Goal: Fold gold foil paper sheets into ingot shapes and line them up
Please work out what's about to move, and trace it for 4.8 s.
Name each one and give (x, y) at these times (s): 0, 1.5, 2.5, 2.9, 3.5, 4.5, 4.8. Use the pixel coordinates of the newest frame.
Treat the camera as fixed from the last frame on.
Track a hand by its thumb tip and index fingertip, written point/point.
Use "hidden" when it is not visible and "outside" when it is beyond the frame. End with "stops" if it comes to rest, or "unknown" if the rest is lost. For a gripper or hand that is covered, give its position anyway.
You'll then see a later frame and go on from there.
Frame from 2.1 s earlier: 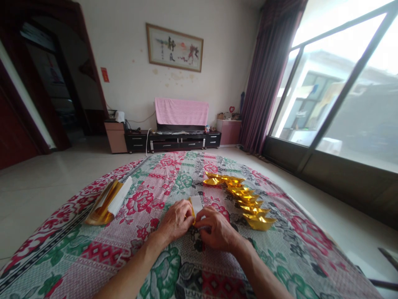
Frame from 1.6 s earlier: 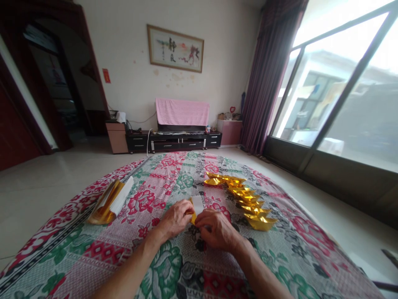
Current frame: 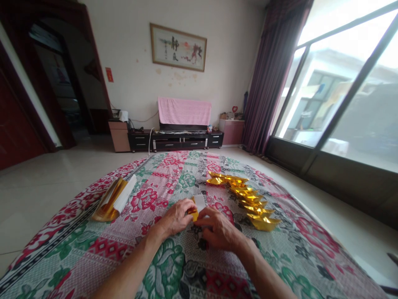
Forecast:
left hand: (191, 216)/(198, 213) (184, 211)/(188, 210) (187, 216)/(190, 216) stops
right hand: (208, 231)/(195, 231) (198, 221)/(197, 222) (198, 222)/(191, 219) (196, 226)/(193, 228) (198, 218)/(198, 224) stops

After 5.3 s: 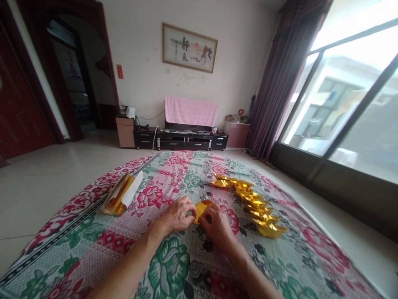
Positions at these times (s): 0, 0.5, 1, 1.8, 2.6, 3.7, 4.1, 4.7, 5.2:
gold foil paper sheet: (201, 209) (201, 210) (202, 211) (202, 211) (202, 210) (204, 208) (202, 209) (205, 214) (210, 217)
left hand: (192, 216)/(195, 217) (195, 218)/(196, 217) (195, 219)/(195, 217) (195, 220)/(195, 217) (196, 219)/(196, 216) (189, 206)/(192, 211) (194, 210)/(194, 213) (196, 214)/(201, 211) (203, 223)/(210, 218)
right hand: (204, 218)/(205, 222) (203, 217)/(204, 222) (206, 215)/(205, 219) (208, 221)/(203, 216) (205, 220)/(204, 216) (213, 211)/(211, 203) (211, 217)/(208, 207) (219, 220)/(212, 220) (224, 232)/(213, 225)

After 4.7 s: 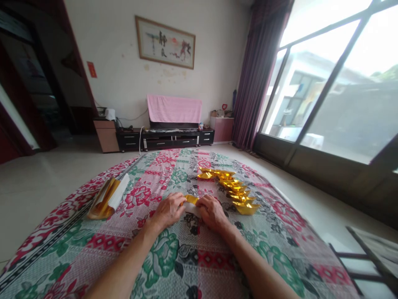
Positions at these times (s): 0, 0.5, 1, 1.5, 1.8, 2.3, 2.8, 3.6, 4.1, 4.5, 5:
left hand: (184, 206)/(188, 202) (189, 212)/(196, 207) (188, 205)/(194, 204) (189, 207)/(195, 203) (192, 211)/(194, 211) (189, 209)/(192, 212) (189, 212)/(192, 214) (192, 210)/(194, 213) (192, 205)/(191, 209) stops
right hand: (203, 207)/(198, 208) (208, 217)/(198, 212) (205, 216)/(198, 208) (203, 210)/(195, 207) (204, 211)/(197, 209) (207, 212)/(200, 207) (202, 206)/(197, 209) stops

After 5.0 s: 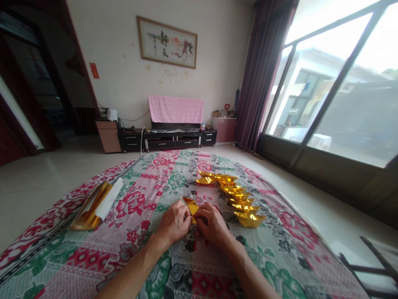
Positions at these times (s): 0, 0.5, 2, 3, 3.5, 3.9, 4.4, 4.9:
left hand: (188, 215)/(188, 219) (188, 215)/(187, 219) (189, 215)/(189, 217) (190, 217)/(189, 218) (172, 206)/(179, 202) (175, 211)/(183, 211) (176, 214)/(183, 216) (175, 215)/(184, 216)

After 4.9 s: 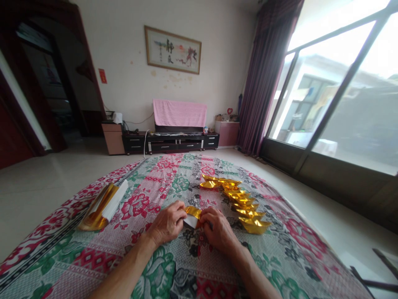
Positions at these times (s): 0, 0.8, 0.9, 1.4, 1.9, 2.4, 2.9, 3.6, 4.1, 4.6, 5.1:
left hand: (180, 219)/(188, 220) (183, 219)/(189, 221) (183, 218)/(190, 220) (183, 215)/(191, 207) (184, 214)/(189, 205) (182, 213)/(189, 207) (181, 213)/(187, 210) (183, 212)/(188, 216) stops
right hand: (208, 224)/(200, 226) (207, 229)/(201, 228) (204, 228)/(200, 227) (203, 217)/(199, 216) (205, 214)/(200, 212) (206, 213)/(201, 212) (205, 214)/(200, 211) (206, 216)/(202, 213) (206, 216)/(202, 213) (205, 214)/(202, 214) (204, 215)/(200, 218)

